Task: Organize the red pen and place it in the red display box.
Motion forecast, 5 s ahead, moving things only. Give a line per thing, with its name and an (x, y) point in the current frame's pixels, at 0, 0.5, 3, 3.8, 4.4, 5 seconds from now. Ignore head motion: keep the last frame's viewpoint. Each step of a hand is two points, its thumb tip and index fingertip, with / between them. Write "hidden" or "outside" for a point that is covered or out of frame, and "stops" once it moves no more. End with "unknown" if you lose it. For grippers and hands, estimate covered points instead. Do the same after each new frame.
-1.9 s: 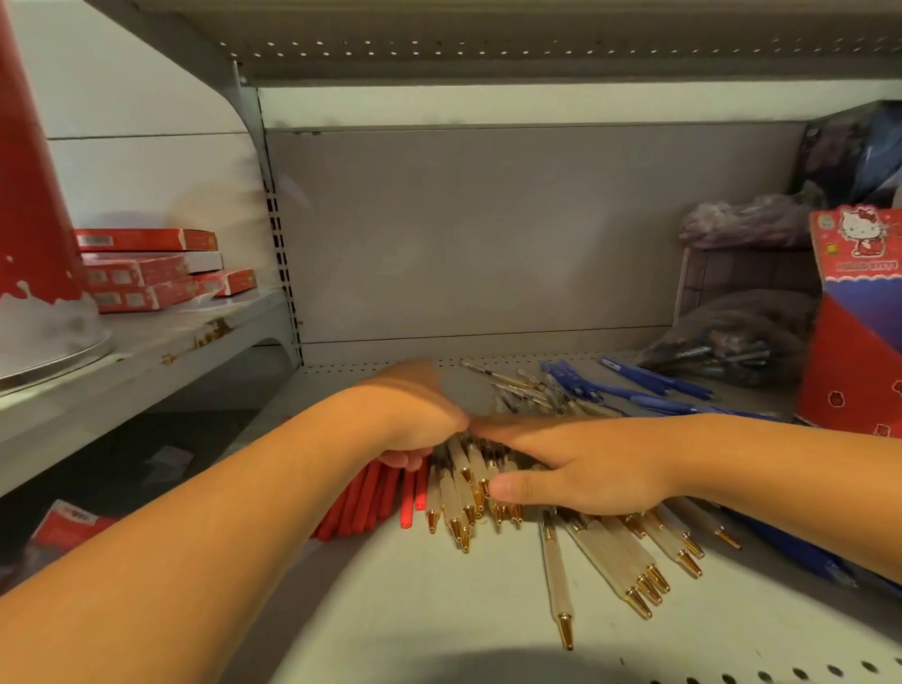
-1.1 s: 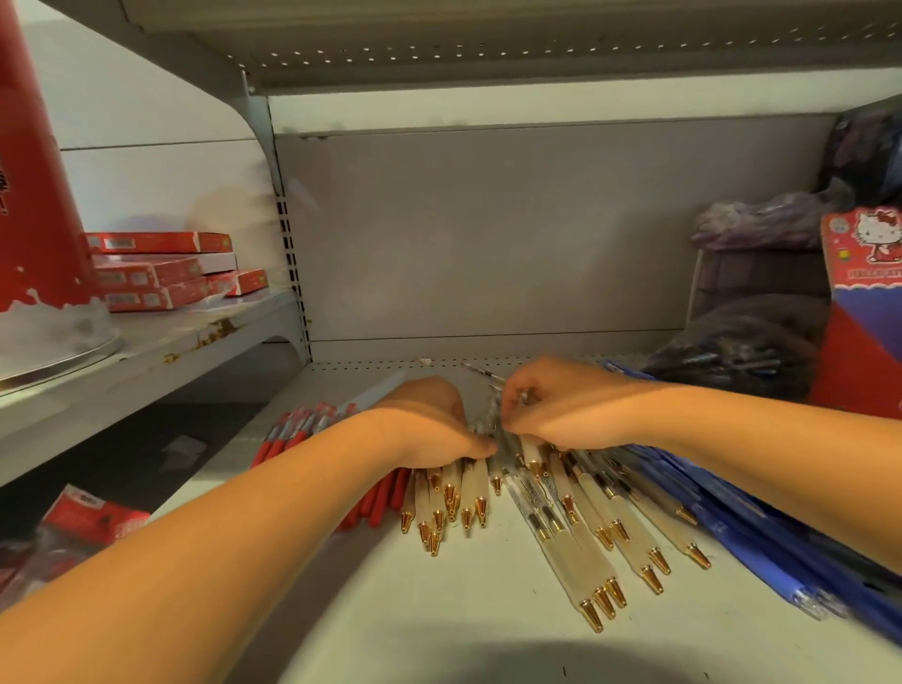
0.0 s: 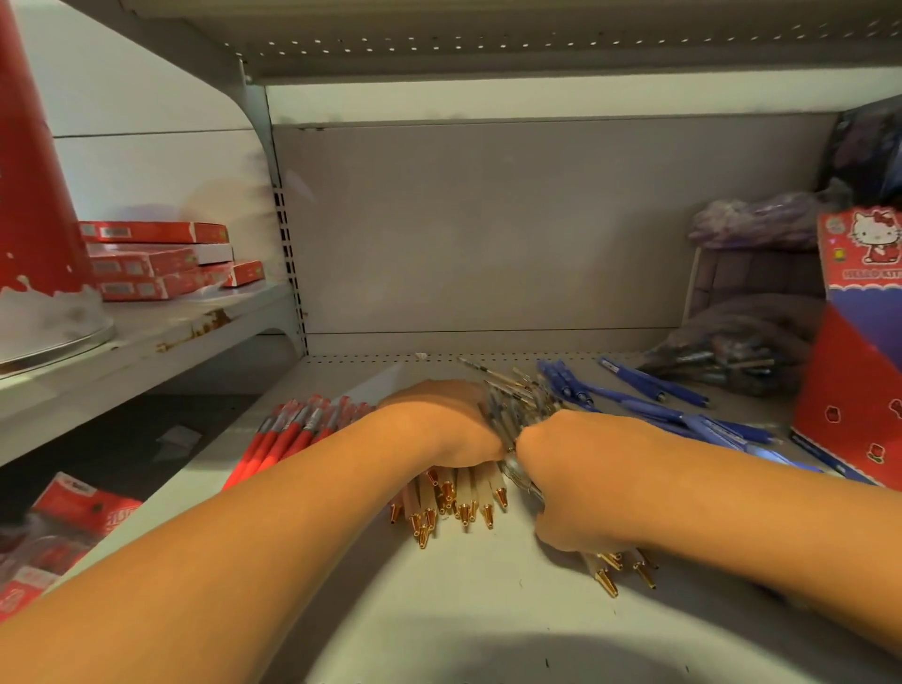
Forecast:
handful of white gold-tipped pens: (578, 508) (601, 492) (596, 494) (587, 473) (589, 488) (592, 489)
left hand: (507, 440)/(494, 428) (486, 444)/(483, 450) (513, 461)/(468, 427) (523, 456)/(468, 441) (533, 459)/(485, 449) (479, 425)/(469, 412)
right hand: (535, 501)/(535, 483) (551, 467)/(563, 453) (456, 400)/(463, 412) (501, 428)/(506, 431) (516, 456)/(510, 426) (522, 458)/(516, 449)

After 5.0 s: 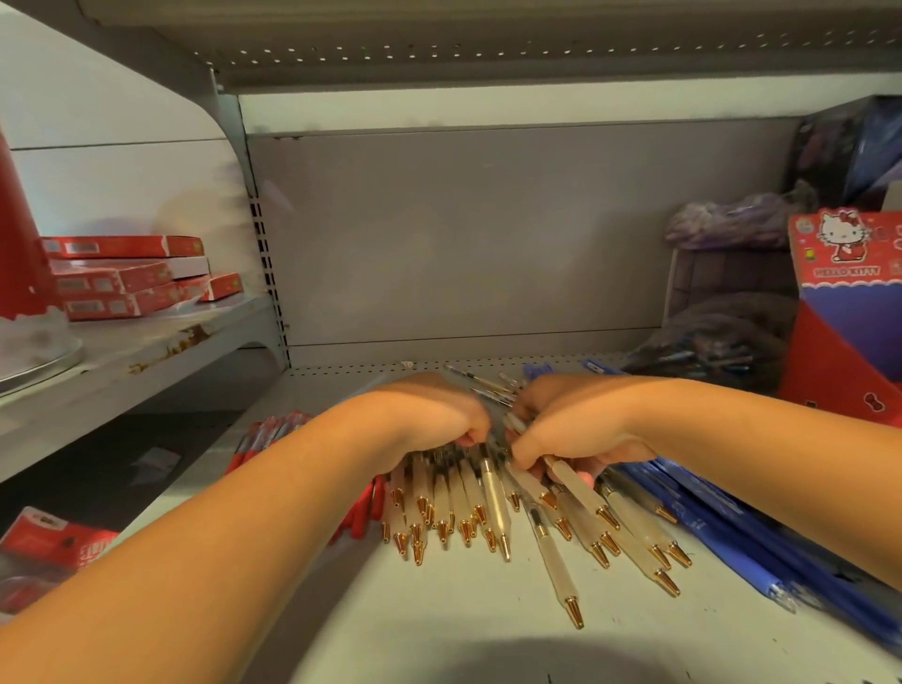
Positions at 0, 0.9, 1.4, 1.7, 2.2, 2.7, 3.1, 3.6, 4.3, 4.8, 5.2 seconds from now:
bunch of white gold-tipped pens: (440, 494) (447, 488) (457, 504) (451, 503) (447, 498) (456, 511) (456, 509) (451, 504) (467, 512) (470, 508) (474, 510)
handful of white gold-tipped pens: (585, 494) (596, 500) (602, 508) (589, 496) (588, 510) (599, 509) stops
white gold-tipped pen: (550, 554) (550, 554) (550, 554) (550, 554) (550, 554) (550, 554) (550, 554) (550, 554) (533, 527) hidden hidden
left hand: (469, 434)/(459, 423) (459, 416)/(447, 436) (530, 462)/(510, 425) (515, 459)/(506, 433) (499, 452)/(506, 417) (551, 478)/(505, 449) (520, 474)/(495, 428) (509, 478)/(491, 433) (530, 446)/(498, 433) (520, 465)/(499, 430) (522, 456)/(501, 416)
right hand: (514, 466)/(508, 457) (549, 450)/(579, 449) (571, 470)/(565, 451) (551, 441)/(543, 421) (491, 453)/(485, 448) (493, 415)/(499, 421) (481, 405)/(495, 417) (496, 425)/(490, 414) (529, 582)/(517, 532) (557, 438)/(565, 439) (551, 474)/(567, 445)

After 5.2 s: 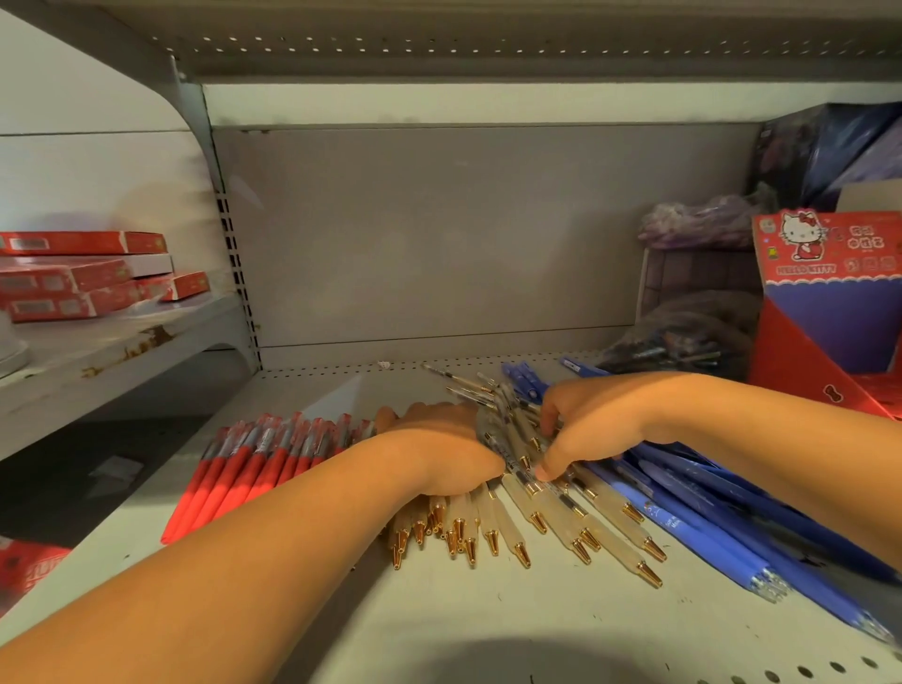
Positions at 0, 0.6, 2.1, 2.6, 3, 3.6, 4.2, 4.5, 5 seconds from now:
bunch of white gold-tipped pens: (454, 511) (454, 506) (465, 505) (452, 503) (452, 503) (484, 510) stops
handful of white gold-tipped pens: (581, 508) (569, 502) (610, 445) (581, 465) (531, 479) hidden hidden hidden hidden
white gold-tipped pen: hidden hidden hidden hidden hidden hidden (505, 407) (504, 351) (526, 440)
left hand: (501, 455)/(480, 415) (532, 433)/(494, 440) (527, 437)/(489, 440) (507, 436)/(493, 452) (504, 442)/(476, 464) (541, 436)/(470, 399) (534, 461)/(464, 405) (527, 463)/(472, 404) (517, 457)/(478, 408)
right hand: (530, 471)/(546, 442) (528, 478)/(530, 462) (566, 442)/(550, 434) (542, 450)/(540, 439) (504, 439)/(482, 429) (477, 397)/(493, 410) (467, 409)/(474, 404) (495, 321)/(495, 321) (503, 425)/(493, 414)

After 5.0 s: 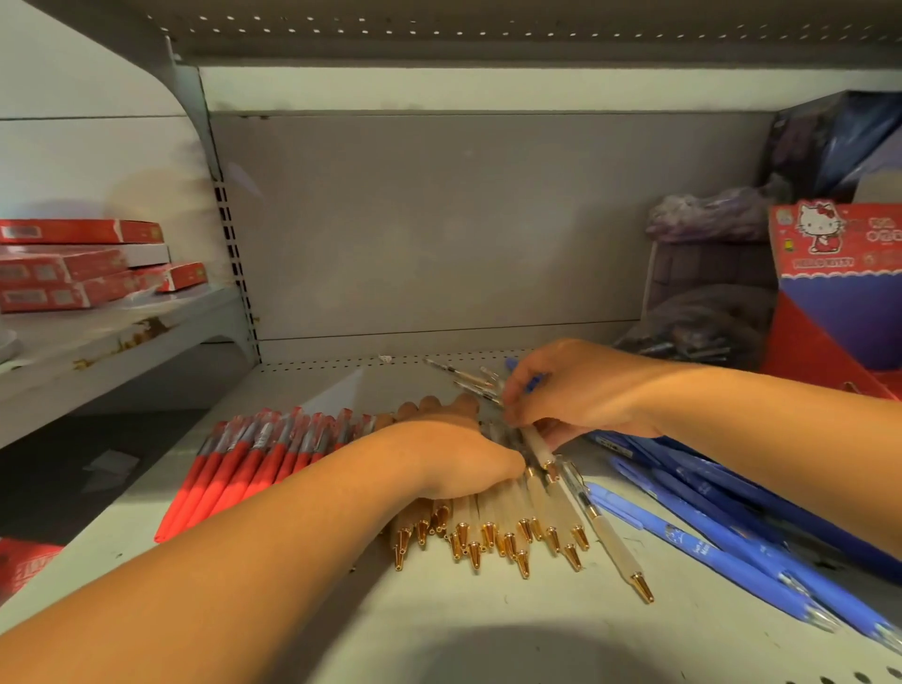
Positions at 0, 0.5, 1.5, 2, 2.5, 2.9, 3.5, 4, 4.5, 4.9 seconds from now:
bunch of white gold-tipped pens: (486, 511) (483, 516) (483, 519) (483, 516) (484, 521) (476, 519) (476, 514) (472, 513) (465, 497) (465, 497)
white gold-tipped pen: (606, 533) (604, 532) (561, 485) (577, 480) stops
white gold-tipped pen: (533, 437) (547, 488) hidden hidden hidden hidden hidden hidden hidden hidden
few white gold-tipped pens: hidden hidden hidden (539, 407) (535, 403) (538, 406) (553, 378) (605, 480) (585, 462) (545, 446)
white gold-tipped pen: hidden hidden hidden hidden hidden hidden (526, 363) (567, 429) (519, 414) (448, 446)
left hand: (523, 454)/(482, 404) (537, 451)/(561, 438) (549, 466)/(524, 433) (561, 468)/(519, 433) (562, 462)/(536, 440) (561, 462)/(529, 440) (562, 464)/(533, 441) (563, 466)/(531, 434) (492, 356)/(487, 402) (443, 398)/(436, 409)
right hand: (509, 422)/(499, 410) (658, 610)/(547, 470) (561, 508)/(533, 467) (490, 408)/(510, 400) (494, 403)/(497, 392) (508, 412)/(520, 401) (511, 369)/(519, 381) (541, 439)/(533, 444) (477, 418)/(467, 420) (494, 397)/(462, 383)

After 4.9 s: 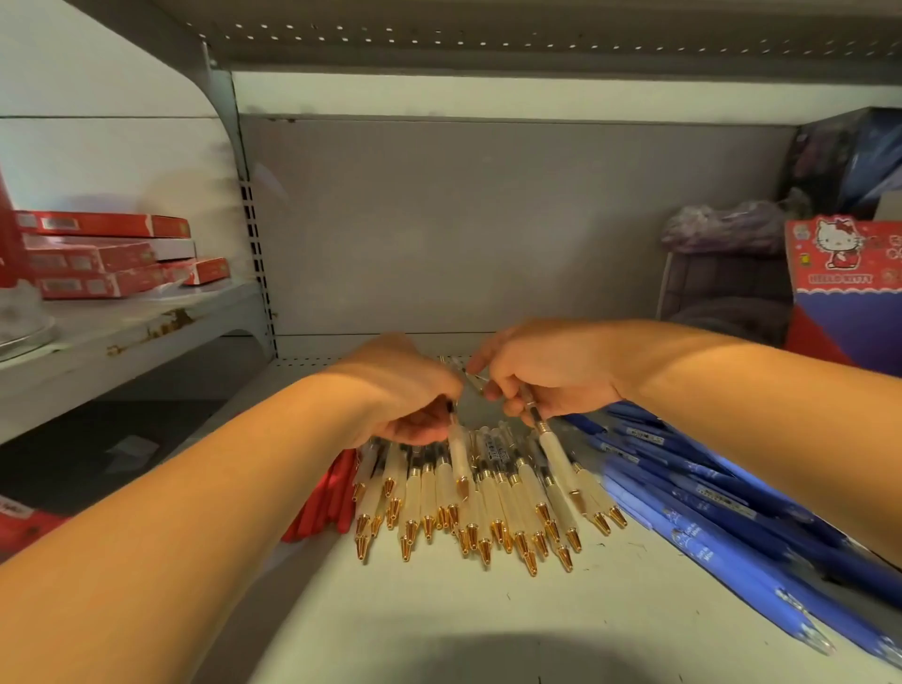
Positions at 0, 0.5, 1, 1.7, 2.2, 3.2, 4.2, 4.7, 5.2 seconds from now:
bunch of white gold-tipped pens: (472, 496) (472, 496) (482, 493) (474, 493) (476, 493) (484, 499) (492, 506) stops
few white gold-tipped pens: (552, 448) (548, 492) hidden hidden hidden hidden hidden hidden hidden
white gold-tipped pen: (457, 444) (484, 464) (486, 469) hidden hidden hidden hidden hidden hidden
pair of white gold-tipped pens: (502, 385) (502, 385) (481, 382) (500, 367) (598, 455) (562, 488) hidden hidden hidden
pair of blue pens: hidden hidden hidden hidden (712, 556) (712, 556) (712, 556) (712, 556) (687, 551)
left hand: (453, 398)/(446, 409) (477, 416)/(446, 434) (474, 430)/(449, 445) (506, 428)/(489, 407) (495, 416)/(490, 417) (535, 434)/(527, 407) (564, 458)/(530, 425) (562, 453)/(524, 423) (587, 476)/(589, 493)
right hand: (503, 398)/(473, 385) (485, 357)/(487, 362) (494, 378)/(497, 378) (488, 372)/(495, 373) (535, 451)/(545, 450) (550, 463)/(548, 446) (570, 443)/(549, 441) (546, 448)/(534, 447) (653, 553)/(668, 534)

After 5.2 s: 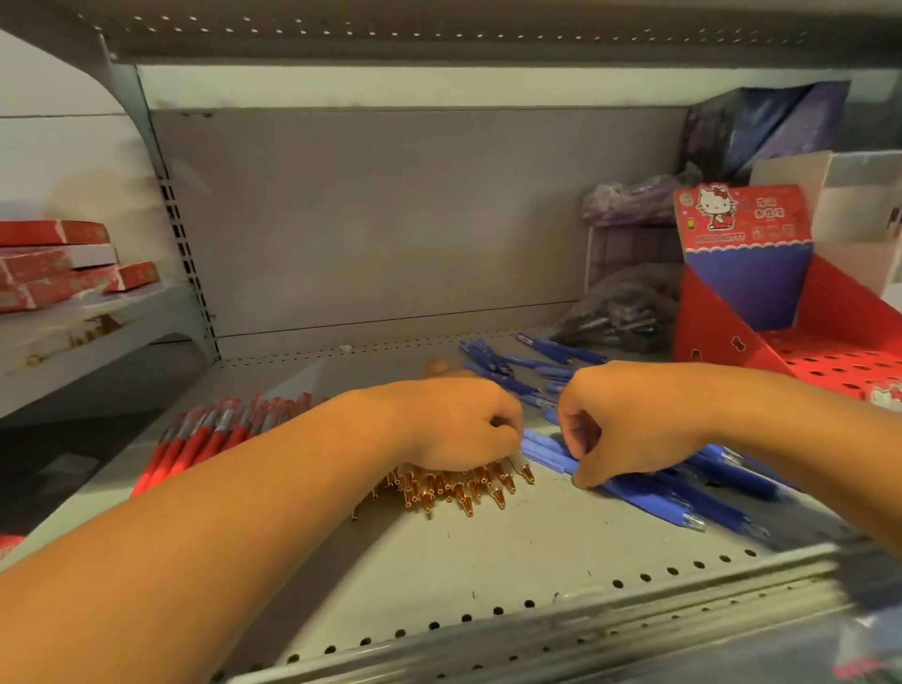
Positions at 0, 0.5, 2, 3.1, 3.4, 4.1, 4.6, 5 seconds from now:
pair of blue pens: (599, 477) (532, 453) (540, 451) (525, 457) (526, 457) (546, 451) stops
few blue pens: (676, 487) (676, 487) (616, 439) (605, 443) (563, 448) (571, 458) (557, 448) (557, 448)
blue pen: hidden hidden hidden hidden (651, 450) (666, 430) (581, 390) (517, 372)
blue pen: hidden hidden hidden hidden hidden (733, 455) (639, 444) (573, 405)
left hand: (516, 427)/(521, 444) (515, 429)/(515, 420) (515, 415)/(540, 414) (528, 420)/(497, 412) (518, 412)/(496, 415) (600, 423)/(592, 438) (578, 369)/(561, 358) (502, 321)/(502, 318)
right hand: (574, 485)/(586, 467) (510, 407)/(524, 425) (531, 420)/(576, 402) (564, 428)/(581, 411) (535, 408)/(545, 412) (636, 425)/(644, 397) (588, 386)/(585, 387) (549, 342)/(558, 330)

